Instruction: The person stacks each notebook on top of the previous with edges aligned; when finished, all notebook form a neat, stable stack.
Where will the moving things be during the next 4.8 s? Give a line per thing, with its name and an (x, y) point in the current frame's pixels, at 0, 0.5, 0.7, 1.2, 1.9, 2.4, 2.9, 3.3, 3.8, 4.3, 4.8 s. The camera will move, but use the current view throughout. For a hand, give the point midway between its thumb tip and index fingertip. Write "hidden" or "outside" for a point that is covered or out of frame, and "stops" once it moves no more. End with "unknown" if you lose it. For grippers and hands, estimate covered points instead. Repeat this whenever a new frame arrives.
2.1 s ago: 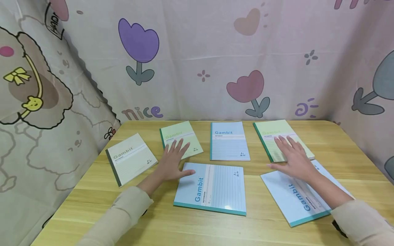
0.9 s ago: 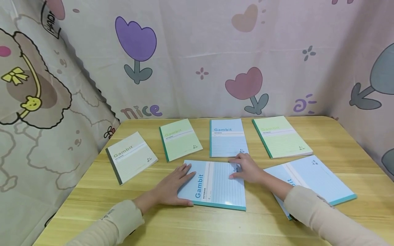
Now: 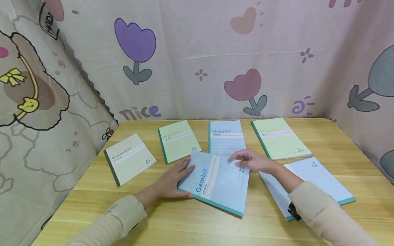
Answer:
light blue Gambit notebook: (216, 181) (221, 150) (223, 141) (227, 130) (228, 136) stops
left hand: (190, 181) (190, 152) (198, 150) (206, 140) (209, 143) (210, 144) (210, 145) (191, 136) (163, 143) (161, 148) (163, 149)
right hand: (230, 164) (239, 145) (240, 140) (241, 136) (238, 142) (237, 145) (238, 145) (228, 133) (205, 136) (192, 144) (190, 147)

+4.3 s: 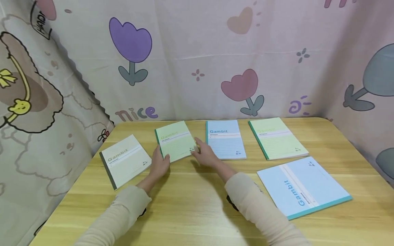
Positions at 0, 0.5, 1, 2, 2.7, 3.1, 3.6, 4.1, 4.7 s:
light green Gambit notebook: (176, 141) (176, 141) (177, 141) (177, 139) (182, 137) (195, 136) (211, 134) (221, 135) (225, 137)
left hand: (158, 150) (160, 150) (161, 147) (157, 145) (160, 142) (174, 142) (192, 142) (203, 142) (206, 142)
right hand: (189, 145) (188, 148) (188, 149) (190, 147) (195, 146) (209, 144) (225, 142) (236, 143) (238, 145)

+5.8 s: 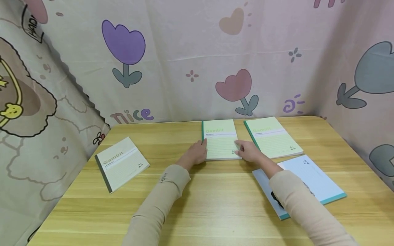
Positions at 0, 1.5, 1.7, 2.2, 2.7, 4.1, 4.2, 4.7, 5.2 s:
light green Gambit notebook: (272, 137) (271, 137) (271, 137) (268, 137) (267, 136) (268, 137) (269, 136) (266, 132) (256, 129)
left hand: (202, 144) (251, 139) (255, 142) (260, 148) (257, 147) (251, 141) (250, 140) (246, 139) (236, 138)
right hand: (233, 147) (289, 141) (290, 142) (284, 144) (279, 147) (285, 144) (284, 143) (281, 140) (273, 136)

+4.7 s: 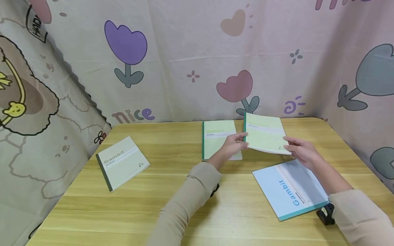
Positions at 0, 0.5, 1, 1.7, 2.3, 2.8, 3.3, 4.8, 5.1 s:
light green Gambit notebook: (266, 133) (256, 130) (244, 130) (226, 133) (221, 137) stops
left hand: (246, 139) (237, 139) (224, 140) (207, 145) (204, 150) (203, 151) (201, 144) (268, 205) (264, 194)
right hand: (281, 141) (273, 137) (260, 136) (240, 140) (234, 144) (234, 146) (242, 145) (275, 171) (275, 168)

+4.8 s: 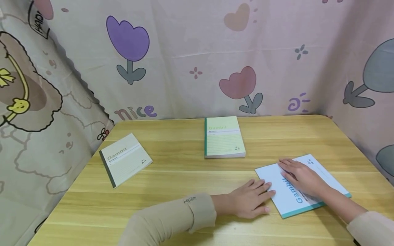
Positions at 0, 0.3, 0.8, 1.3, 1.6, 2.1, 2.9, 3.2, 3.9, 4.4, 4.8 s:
light blue Gambit notebook: (302, 184) (298, 181) (295, 177) (295, 176) (293, 176) (287, 169) (281, 163) (280, 161) stops
left hand: (271, 203) (267, 192) (264, 179) (268, 167) (269, 165) (271, 176) (275, 194) (269, 190) (257, 179) (259, 173) (262, 174)
right hand: (278, 169) (278, 166) (282, 163) (285, 165) (283, 170) (280, 164) (278, 158) (279, 160) (282, 163) (293, 164) (289, 167)

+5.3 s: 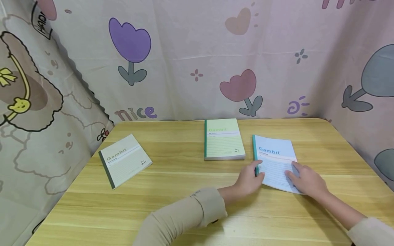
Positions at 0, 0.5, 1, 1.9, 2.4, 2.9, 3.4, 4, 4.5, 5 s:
light blue Gambit notebook: (278, 161) (277, 159) (273, 148) (246, 129) (231, 126) (225, 132) (224, 136) stops
left hand: (261, 168) (258, 164) (251, 154) (222, 138) (208, 135) (205, 142) (206, 145) (207, 145) (192, 138) (168, 152)
right hand: (289, 169) (293, 166) (291, 158) (262, 135) (244, 132) (237, 138) (235, 141) (234, 143) (226, 136) (203, 153)

